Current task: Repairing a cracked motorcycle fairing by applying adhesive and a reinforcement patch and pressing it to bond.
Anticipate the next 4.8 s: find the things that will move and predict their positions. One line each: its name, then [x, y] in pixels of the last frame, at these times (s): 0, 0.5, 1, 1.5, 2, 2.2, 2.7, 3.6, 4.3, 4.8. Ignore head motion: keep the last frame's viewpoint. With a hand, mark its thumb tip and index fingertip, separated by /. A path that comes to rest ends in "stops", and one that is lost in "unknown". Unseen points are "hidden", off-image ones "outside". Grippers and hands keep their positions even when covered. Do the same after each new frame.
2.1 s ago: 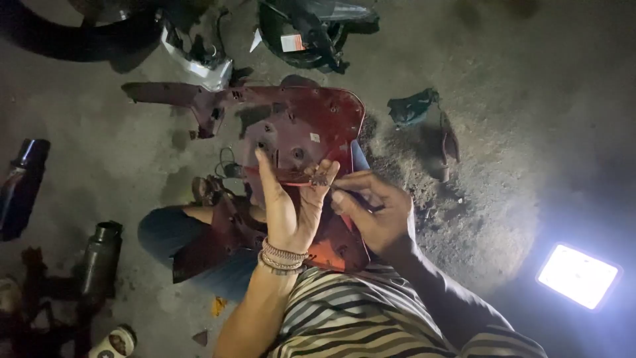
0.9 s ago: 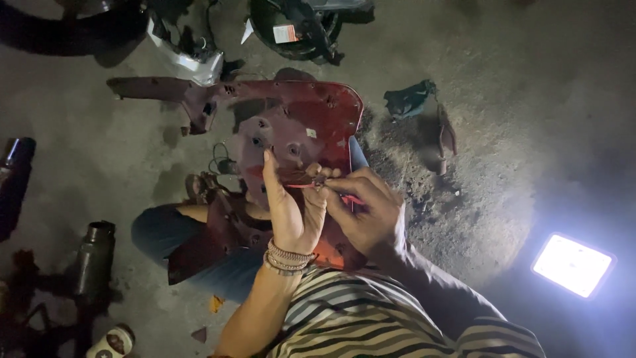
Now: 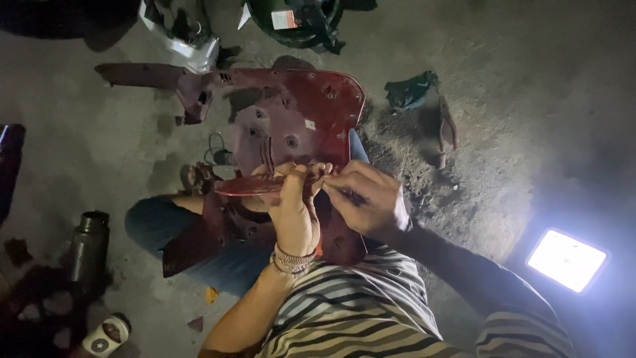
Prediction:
small red plastic fairing fragment: [253, 186] [253, 189] [249, 189] [254, 191] [257, 189] [258, 191] [259, 199] [258, 187] [293, 188] [289, 175]
small red-handled blade tool: hidden hidden hidden hidden hidden hidden [356, 221] hidden [331, 217] [327, 205]
left hand: [304, 167]/[281, 171] [305, 164]/[283, 169] [312, 169]/[295, 167] [309, 166]/[289, 172] [300, 169]/[294, 169] [304, 167]/[298, 174] [308, 182]/[279, 178] [308, 163]/[252, 187] [277, 166]/[297, 165] [267, 161]/[297, 162]
right hand: [325, 184]/[325, 182] [327, 182]/[327, 183] [317, 187]/[324, 190] [330, 182]/[327, 182] [324, 183]/[323, 181] [322, 183]/[328, 183] [331, 197]/[334, 195] [314, 178]/[320, 178] [333, 181]/[329, 180] [311, 197]/[302, 172]

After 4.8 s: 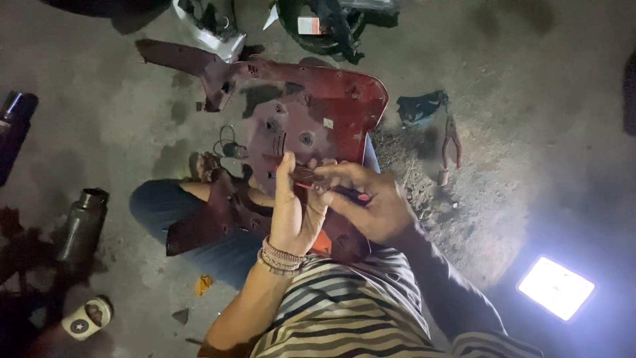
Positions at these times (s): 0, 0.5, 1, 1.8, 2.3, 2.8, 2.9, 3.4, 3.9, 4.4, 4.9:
small red plastic fairing fragment: [303, 175] [290, 158] [318, 167] [341, 181] [327, 183] [306, 152] [305, 151] [324, 161] [319, 149] [334, 144] [333, 148]
small red-handled blade tool: [362, 197] hidden hidden hidden hidden hidden hidden [410, 175] stops
red-handled pliers: [451, 141] [451, 141] [451, 141] [451, 141] [451, 141] [451, 141] [451, 141] [433, 138] [264, 182] [299, 212] [299, 207]
left hand: [284, 158]/[312, 163] [265, 151]/[307, 139] [301, 176]/[315, 186] [322, 180]/[336, 186] [316, 198]/[320, 214] [279, 156]/[330, 126] [282, 157]/[329, 125] [296, 168]/[315, 168] [301, 127]/[332, 144] [314, 135]/[336, 152] [323, 129]/[332, 169]
right hand: [325, 197]/[320, 171] [310, 222]/[306, 213] [323, 226]/[320, 216] [319, 243]/[321, 235] [317, 251]/[311, 242] [406, 176]/[409, 158] [405, 167]/[409, 157] [449, 142]/[455, 147] [416, 195]/[406, 188] [360, 220]/[352, 200] [362, 219]/[352, 202]

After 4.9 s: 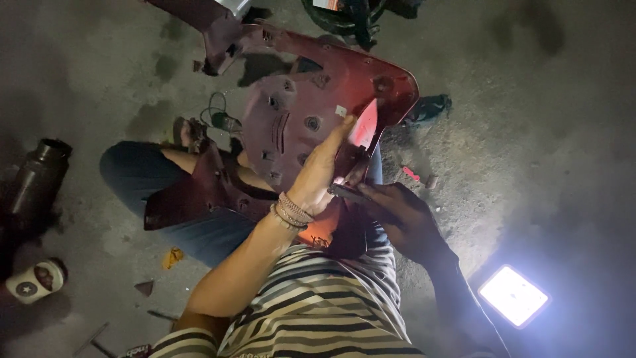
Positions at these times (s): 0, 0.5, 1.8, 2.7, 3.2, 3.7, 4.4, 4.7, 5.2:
small red plastic fairing fragment: [361, 134] [360, 134] [347, 124] [348, 121] [361, 159] [373, 174] [376, 187] [385, 193] [393, 199]
red-handled pliers: [356, 196] [353, 193] [362, 199] [385, 206] [359, 225] stops
left hand: [354, 113]/[355, 156] [350, 121]/[353, 143] [360, 133]/[346, 139] [316, 131]/[357, 114] [300, 159]/[378, 130] [305, 187]/[382, 152] [300, 166]/[386, 143] [308, 166]/[392, 160] [317, 152]/[392, 183]
right hand: [368, 211]/[361, 193] [376, 210]/[360, 189] [348, 219]/[360, 195] [375, 234]/[370, 225] [365, 248]/[336, 234] [364, 249]/[344, 250] [366, 251]/[350, 238] [355, 245]/[352, 239] [355, 250]/[351, 243]

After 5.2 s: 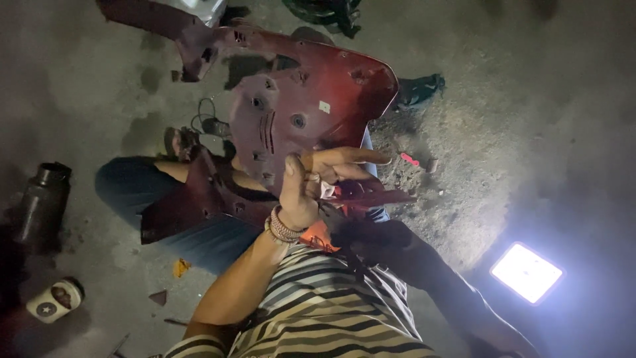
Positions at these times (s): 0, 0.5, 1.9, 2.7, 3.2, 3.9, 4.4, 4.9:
small red plastic fairing fragment: [370, 198] [364, 211] [362, 230] [340, 240] [291, 143] [287, 124] [250, 135] [265, 148]
red-handled pliers: [340, 231] [343, 242] [334, 234] [336, 238] [335, 233] [332, 235] [405, 209] [406, 166]
left hand: [287, 158]/[370, 181] [280, 172]/[374, 168] [321, 206]/[362, 186] [304, 192]/[346, 180] [238, 161]/[296, 132] [270, 152]/[298, 142] [246, 142]/[281, 117] [241, 136]/[270, 120]
right hand: [346, 248]/[343, 241] [348, 253]/[345, 244] [322, 280]/[322, 267] [319, 276]/[320, 261] [320, 265]/[318, 260] [324, 263]/[307, 250] [375, 254]/[372, 190] [410, 171]/[411, 166]

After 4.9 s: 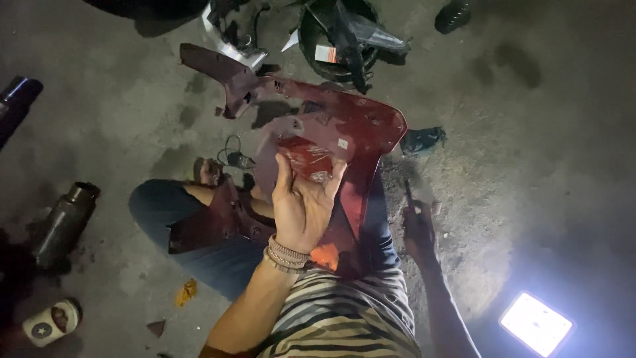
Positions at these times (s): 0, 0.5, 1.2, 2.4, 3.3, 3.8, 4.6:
small red plastic fairing fragment: [306, 161] [262, 141] [326, 157] [325, 186] stops
small red-handled blade tool: [411, 196] [411, 196] hidden [360, 215] [363, 206] hidden hidden
red-handled pliers: [409, 202] [368, 195] hidden hidden hidden hidden hidden
left hand: [277, 155]/[302, 144] [222, 167]/[251, 145] [299, 177]/[337, 168] [333, 210]/[333, 181] [322, 182]/[314, 173] stops
right hand: [413, 206]/[413, 202] [355, 198]/[360, 190] [413, 203]/[417, 200] [355, 189]/[361, 184] [334, 192]/[336, 186] [329, 183]/[331, 177] [329, 181]/[330, 180]

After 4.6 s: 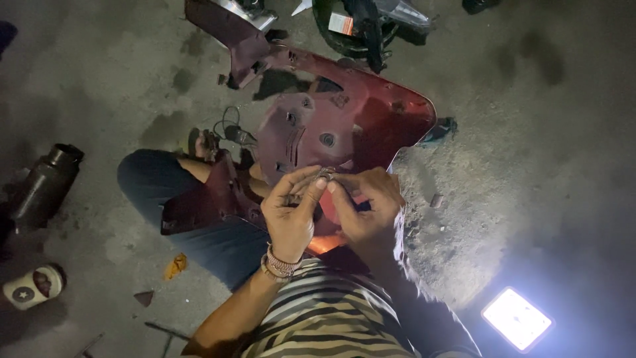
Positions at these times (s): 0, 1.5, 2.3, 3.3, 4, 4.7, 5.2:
small red-handled blade tool: hidden hidden hidden hidden hidden [375, 232] [371, 209]
left hand: [325, 182]/[319, 168] [326, 189]/[326, 178] [334, 198]/[340, 190] [338, 195]/[343, 188] [330, 193]/[340, 182] [336, 200]/[349, 191] [327, 197]/[339, 181]
right hand: [330, 181]/[332, 180] [336, 189]/[339, 190] [343, 179]/[343, 189] [346, 179]/[348, 189] [349, 185]/[349, 186] [359, 190]/[354, 189] [349, 184]/[349, 180]

